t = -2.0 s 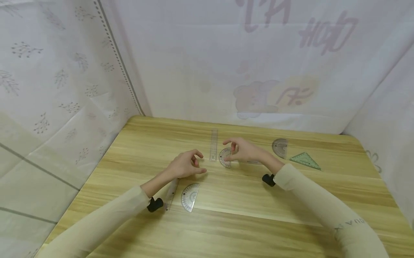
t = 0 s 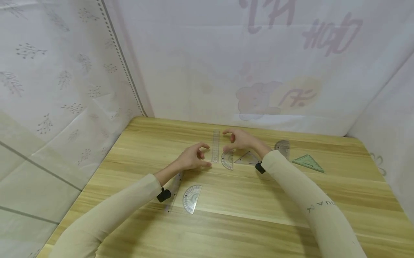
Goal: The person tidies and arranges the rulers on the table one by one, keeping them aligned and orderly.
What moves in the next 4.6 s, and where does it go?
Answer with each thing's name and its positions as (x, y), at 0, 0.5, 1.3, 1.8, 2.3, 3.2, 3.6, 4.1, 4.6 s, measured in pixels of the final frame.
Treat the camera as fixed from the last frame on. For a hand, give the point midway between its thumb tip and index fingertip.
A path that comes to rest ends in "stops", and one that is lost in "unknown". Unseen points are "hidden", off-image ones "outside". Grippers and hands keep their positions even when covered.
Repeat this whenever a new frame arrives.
right hand: (218, 141) (216, 139) (214, 136) (213, 137) (213, 137) (214, 135) (215, 134) (214, 130) (215, 129)

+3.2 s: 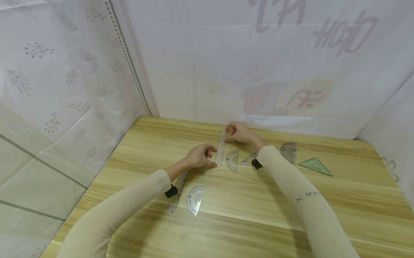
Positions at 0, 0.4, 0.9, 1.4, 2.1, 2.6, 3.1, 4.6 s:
clear straight ruler: (221, 149) (221, 148) (221, 147) (221, 146) (219, 146) (222, 149) (226, 153) (231, 169)
left hand: (212, 159) (211, 163) (211, 163) (212, 164) (209, 163) (211, 168) (214, 172) (218, 190)
right hand: (220, 135) (220, 134) (220, 131) (220, 129) (218, 127) (223, 130) (227, 134) (233, 147)

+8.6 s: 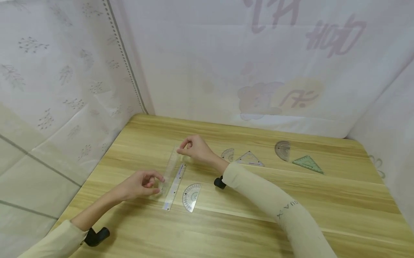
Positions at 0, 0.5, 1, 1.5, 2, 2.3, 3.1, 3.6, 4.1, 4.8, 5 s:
clear straight ruler: (169, 171) (167, 174) (167, 179) (166, 181) (169, 182) stops
left hand: (155, 189) (154, 192) (152, 196) (151, 198) (155, 187) (165, 177) (196, 170) (200, 165) (209, 162) (218, 161) (218, 161)
right hand: (173, 152) (172, 157) (173, 161) (170, 162) (188, 157) (202, 157) (235, 156) (245, 157) (243, 161) (236, 158) (234, 157)

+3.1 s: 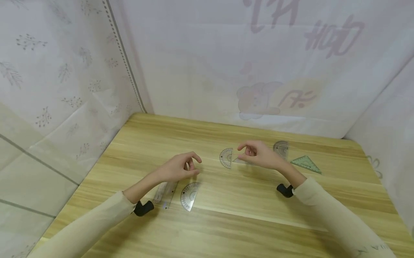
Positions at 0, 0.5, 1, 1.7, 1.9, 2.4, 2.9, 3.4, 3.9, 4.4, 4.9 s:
left hand: (194, 169) (198, 164) (207, 162) (216, 160) (216, 160) stops
right hand: (234, 155) (244, 157) (242, 161) (235, 158) (233, 156) (228, 157) stops

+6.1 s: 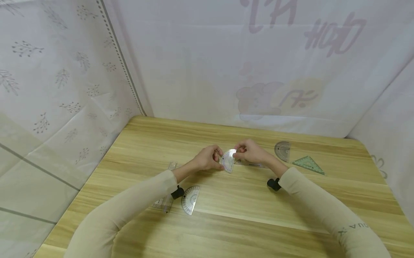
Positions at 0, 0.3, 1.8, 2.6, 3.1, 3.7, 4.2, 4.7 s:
clear protractor: (228, 161) (228, 160) (230, 163) (229, 172) (228, 178) (227, 182) (223, 186) (219, 194)
left hand: (218, 163) (218, 163) (220, 170) (219, 181) (217, 186) (216, 191) (210, 193) (206, 203)
right hand: (228, 156) (229, 155) (231, 157) (231, 166) (230, 170) (229, 174) (226, 179) (222, 185)

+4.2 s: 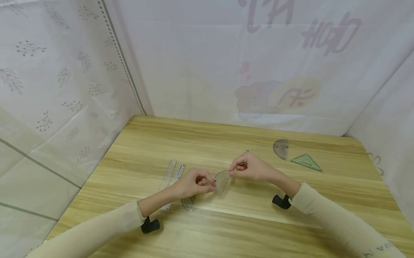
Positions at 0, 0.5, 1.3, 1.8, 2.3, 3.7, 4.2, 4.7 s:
clear protractor: (222, 183) (219, 190) (212, 197) (211, 200) stops
left hand: (209, 190) (206, 200) (200, 208) (200, 210) (197, 210) (195, 208) (196, 204) (198, 201)
right hand: (225, 176) (222, 182) (215, 188) (214, 191) (211, 191) (210, 191) (210, 190) (212, 188)

